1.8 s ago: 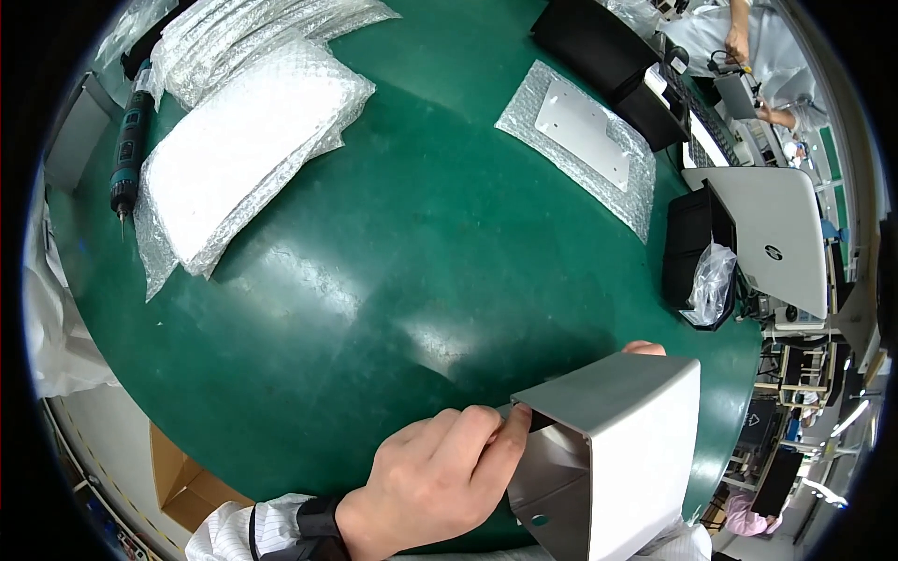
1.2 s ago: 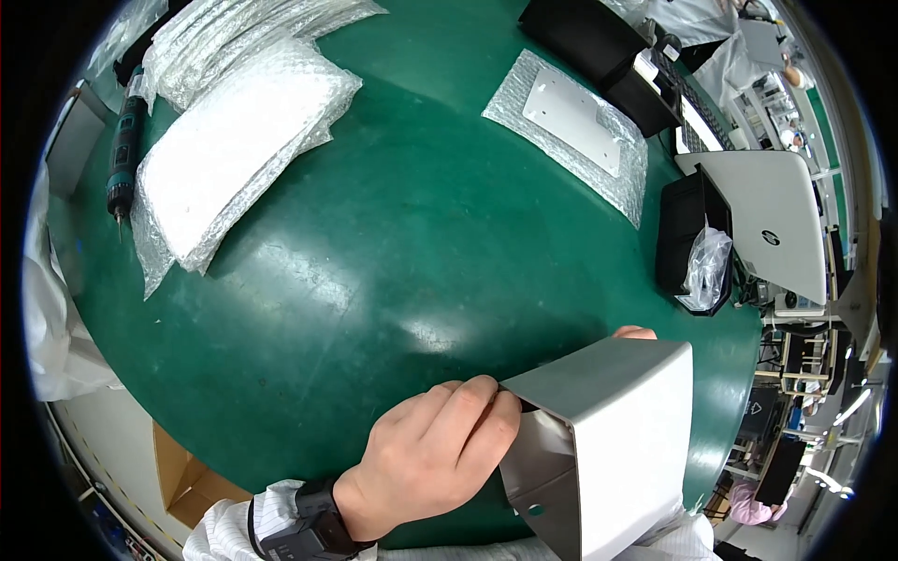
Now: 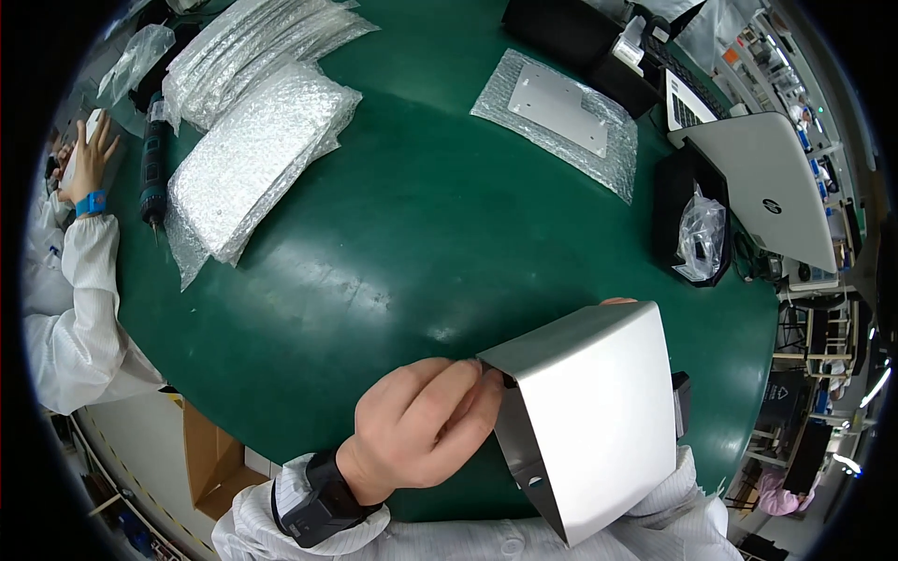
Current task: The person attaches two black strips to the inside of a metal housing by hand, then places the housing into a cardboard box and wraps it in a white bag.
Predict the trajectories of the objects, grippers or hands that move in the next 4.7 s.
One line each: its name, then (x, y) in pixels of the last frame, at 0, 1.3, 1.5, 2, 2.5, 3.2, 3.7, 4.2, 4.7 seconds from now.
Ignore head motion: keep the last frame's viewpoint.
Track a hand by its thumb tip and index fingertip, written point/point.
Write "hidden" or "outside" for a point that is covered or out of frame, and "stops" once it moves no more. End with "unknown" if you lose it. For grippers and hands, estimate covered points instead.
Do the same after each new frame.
black strip: (507, 380) (522, 368) (504, 367) (513, 373) (503, 379) (511, 377) (509, 386) stops
left hand: (477, 385)/(483, 385) (498, 392)/(486, 345) (494, 387)/(492, 341) (461, 413)/(474, 406) (465, 408)/(482, 397) (464, 397)/(483, 382) (469, 399)/(480, 383) (472, 404)/(484, 384) (478, 396)/(487, 383)
right hand: (601, 336)/(591, 326) (631, 339)/(618, 331) (613, 343)/(607, 329) (564, 404)/(580, 344) (585, 361)/(584, 340) (587, 339)/(587, 324) (597, 346)/(595, 319) (595, 329)/(594, 304) (596, 325)/(596, 301)

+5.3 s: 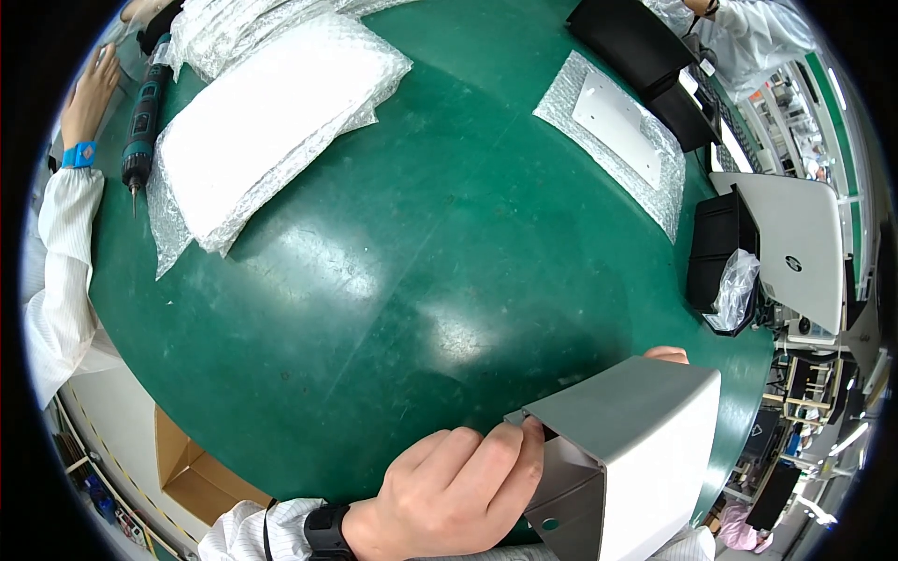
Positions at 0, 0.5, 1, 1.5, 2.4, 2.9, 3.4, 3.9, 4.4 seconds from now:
black strip: (549, 433) (549, 433) (553, 411) (578, 400) (585, 405) (586, 407) (585, 406) (598, 385) (615, 378)
left hand: (525, 439)/(533, 434) (518, 444)/(535, 428) (496, 425)/(510, 392) (539, 404)/(529, 410) (534, 412)/(534, 412) (535, 413)/(535, 412) (538, 414)/(533, 414) (527, 433)/(543, 408) (544, 424)/(552, 399)
right hand: (630, 345)/(636, 319) (629, 331)/(638, 306) (631, 299)/(641, 275) (617, 364)/(629, 342) (633, 379)/(652, 361) (634, 381)/(654, 360) (632, 381)/(653, 361) (653, 363)/(656, 346) (662, 360)/(658, 350)

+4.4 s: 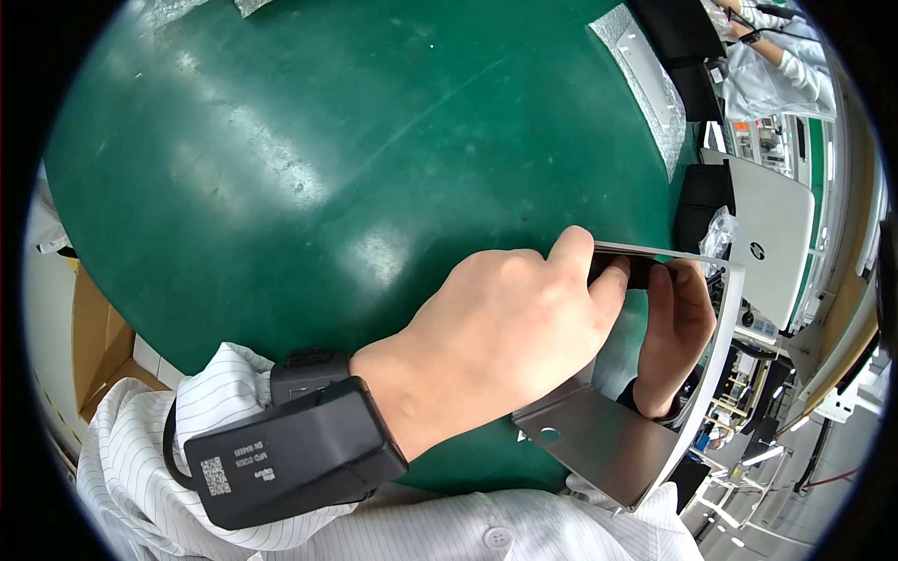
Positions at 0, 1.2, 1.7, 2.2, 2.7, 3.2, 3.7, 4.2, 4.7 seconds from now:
black strip: (631, 271) (612, 303) (623, 304) (628, 305) (631, 306) (630, 304) (630, 305) (611, 287) (597, 284)
left hand: (572, 299)/(583, 270) (546, 329)/(593, 295) (546, 333)/(589, 297) (546, 334)/(588, 298) (550, 331)/(589, 299) (548, 330)/(591, 299) (549, 329)/(591, 297) (546, 320)/(575, 305) (542, 307)/(541, 296)
right hand: (663, 273)/(660, 262) (671, 288)/(677, 265) (670, 285)/(675, 266) (669, 287)/(675, 269) (667, 285)/(673, 268) (662, 288)/(665, 273) (661, 285)/(666, 271) (667, 310)/(666, 283) (642, 303)/(642, 269)

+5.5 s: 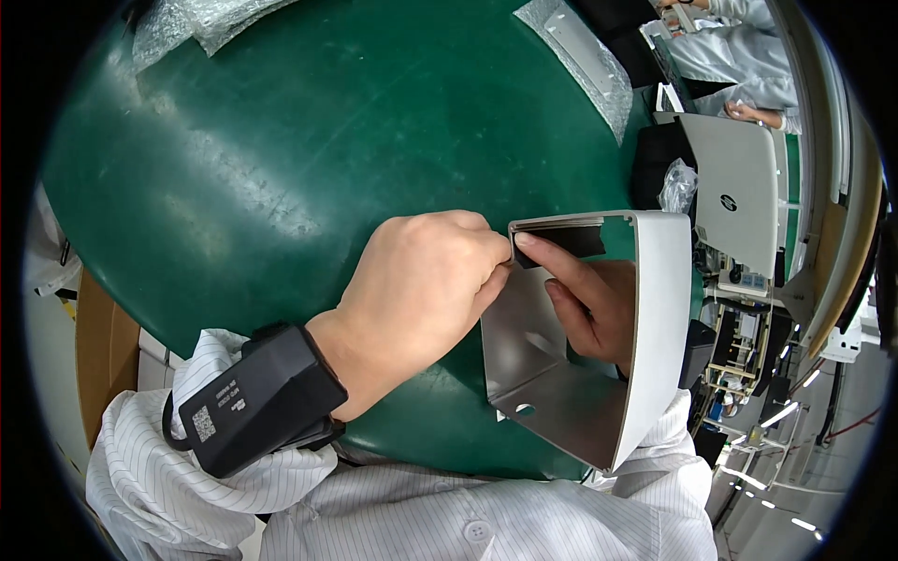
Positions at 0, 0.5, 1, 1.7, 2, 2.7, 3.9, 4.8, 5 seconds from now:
silver metal housing: (589, 334) (602, 339) (595, 341) (595, 340) (599, 336) (605, 336) (608, 337) (599, 336) (590, 328)
black strip: (564, 243) (576, 245) (561, 249) (562, 250) (567, 255) (582, 248) hidden (563, 252) (542, 251)
left hand: (487, 267)/(480, 265) (491, 269)/(490, 269) (488, 270)/(487, 268) (510, 256)/(531, 197) (525, 278)/(541, 220) (531, 272)/(535, 234) (518, 279)/(537, 236) (516, 270)/(531, 223) (496, 282)/(499, 208)
right hand: (558, 274)/(521, 228) (635, 280)/(619, 239) (611, 274)/(595, 230) (578, 266)/(592, 236) (588, 260)/(589, 237) (605, 249)/(609, 239) (608, 292)/(623, 255) (604, 264)/(612, 235) (586, 272)/(608, 240)

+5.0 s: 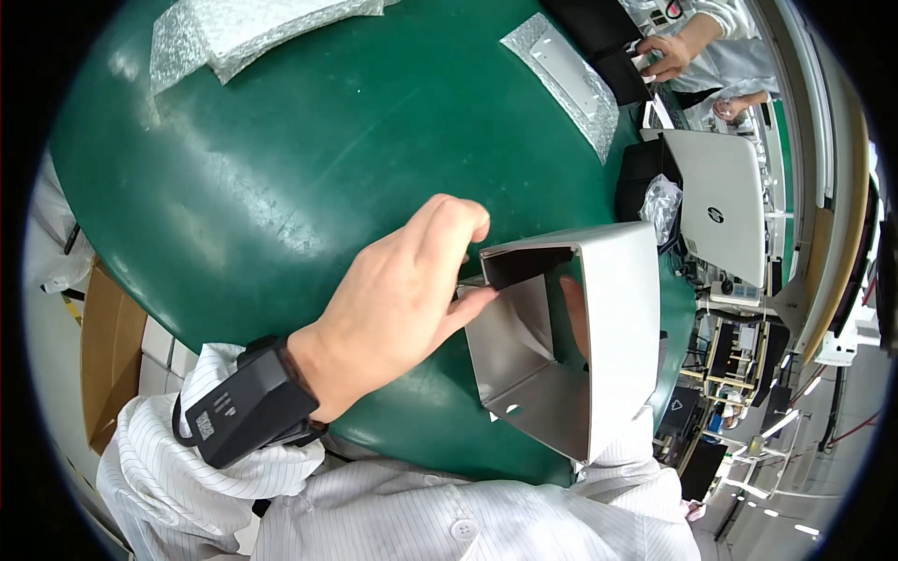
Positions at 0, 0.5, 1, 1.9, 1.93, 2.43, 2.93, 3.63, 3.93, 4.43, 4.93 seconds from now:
black strip: (525, 266) (522, 258) (548, 261) (540, 263) (540, 264) (544, 263) (545, 257) (547, 258) (533, 255) (530, 256) (539, 266)
left hand: (481, 293)/(480, 230) (483, 287)/(510, 265) (483, 284)/(522, 259) (447, 279)/(484, 265) (448, 278)/(483, 267) (484, 276)/(502, 236) (485, 264)/(493, 249) (491, 275)/(493, 249) (485, 268)/(484, 249) (487, 269)/(495, 239) (481, 275)/(482, 257)
right hand: (570, 287)/(590, 256) (544, 273)/(548, 252) (564, 261)/(561, 237) (564, 272)/(565, 246) (565, 269)/(566, 249) (612, 279)/(608, 257) (581, 293)/(580, 247) (586, 301)/(591, 246) (557, 301)/(553, 242) (550, 296)/(546, 235) (541, 306)/(519, 251)

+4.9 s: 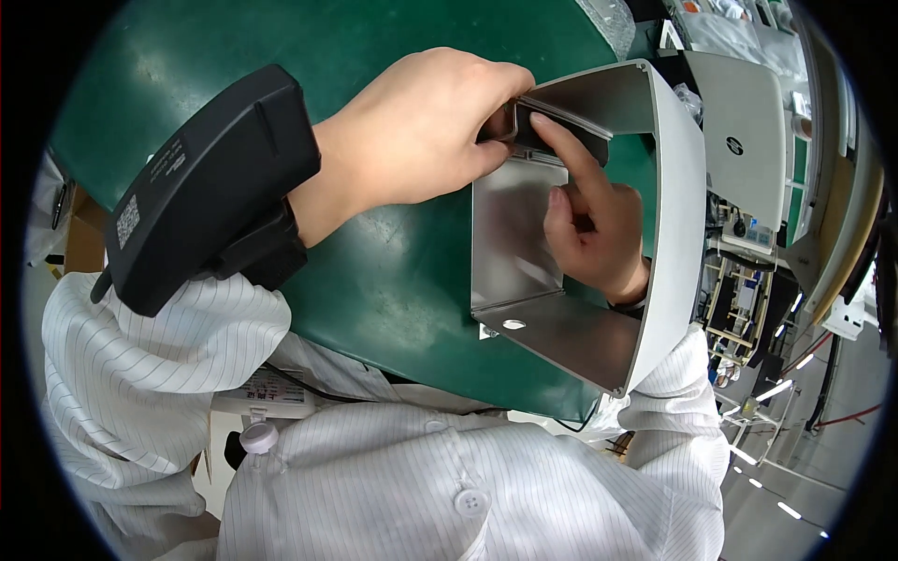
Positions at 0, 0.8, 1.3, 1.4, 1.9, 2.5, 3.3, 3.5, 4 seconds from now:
silver metal housing: (592, 224) (599, 239) (606, 256) (610, 257) (613, 270) (607, 263) (609, 269) (605, 270) (595, 264)
black strip: (564, 137) (594, 149) (598, 159) (604, 158) (594, 180) (591, 168) (575, 169) (569, 168) (565, 163)
left hand: (494, 143)/(496, 123) (552, 145)/(536, 129) (557, 146)/(534, 146) (561, 147)/(533, 147) (557, 162)/(538, 157) (566, 161)/(538, 159) (507, 181)/(524, 164) (489, 177)/(514, 161) (535, 177)/(527, 153)
right hand: (564, 192)/(541, 116) (625, 154)/(613, 138) (610, 166)/(600, 147) (625, 169)/(609, 160) (639, 177)/(618, 193) (572, 187)/(580, 153) (602, 200)/(593, 154) (592, 200)/(587, 146) (560, 194)/(585, 146)

